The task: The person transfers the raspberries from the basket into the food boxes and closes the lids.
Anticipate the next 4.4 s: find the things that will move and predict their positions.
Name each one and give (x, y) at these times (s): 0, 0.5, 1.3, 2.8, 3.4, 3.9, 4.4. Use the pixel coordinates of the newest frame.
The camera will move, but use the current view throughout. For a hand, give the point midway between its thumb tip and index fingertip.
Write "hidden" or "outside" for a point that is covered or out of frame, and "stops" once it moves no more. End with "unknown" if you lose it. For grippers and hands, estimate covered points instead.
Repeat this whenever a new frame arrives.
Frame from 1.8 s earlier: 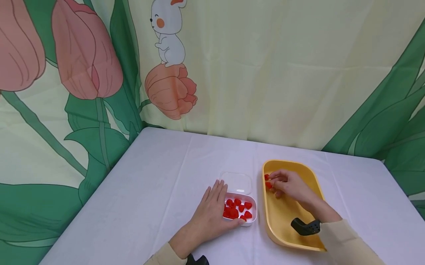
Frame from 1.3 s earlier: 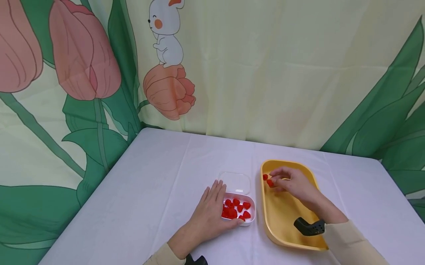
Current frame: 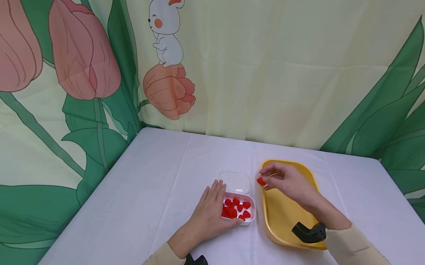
red raspberry: (261, 181) (250, 188) (241, 198) hidden hidden hidden hidden
right hand: (264, 177) (253, 185) (243, 195) (264, 176) (270, 174) stops

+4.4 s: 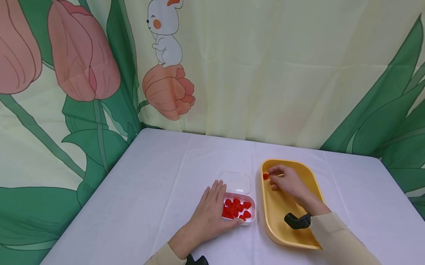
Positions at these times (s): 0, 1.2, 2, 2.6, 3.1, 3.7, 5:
red raspberry: (266, 176) (265, 177) (265, 178) (265, 176) (268, 179) (268, 180) (254, 193)
right hand: (271, 176) (267, 179) (267, 179) (266, 176) (269, 176) (271, 175) (256, 189)

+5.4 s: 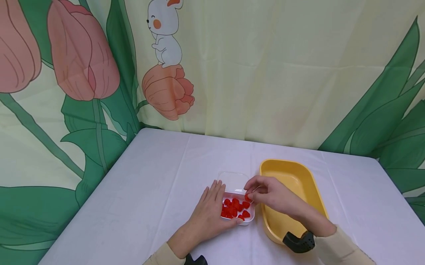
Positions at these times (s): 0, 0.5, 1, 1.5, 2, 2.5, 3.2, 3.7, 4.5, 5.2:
clear plastic food box lid: (234, 182) (234, 182) (234, 182) (234, 182) (234, 182) (234, 182) (233, 183) (232, 181) (228, 175) (230, 172)
right hand: (250, 195) (246, 199) (247, 196) (252, 185) (251, 173) (244, 171) (238, 176) (239, 176) (243, 163) (247, 167)

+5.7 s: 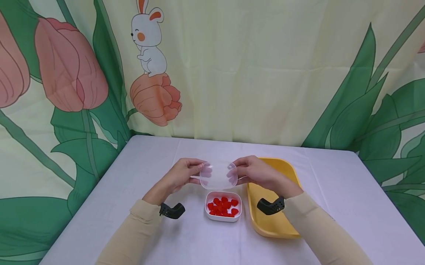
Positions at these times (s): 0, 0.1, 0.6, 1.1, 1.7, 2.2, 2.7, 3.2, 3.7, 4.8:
clear plastic food box lid: (218, 175) (218, 176) (222, 184) (223, 189) (223, 200) stops
left hand: (209, 167) (209, 168) (211, 179) (212, 190) (213, 207) (214, 212) (217, 213) (217, 213) (219, 202) (220, 203)
right hand: (231, 171) (232, 171) (237, 183) (240, 194) (237, 213) (234, 211) (231, 209) (230, 213) (230, 207) (230, 207)

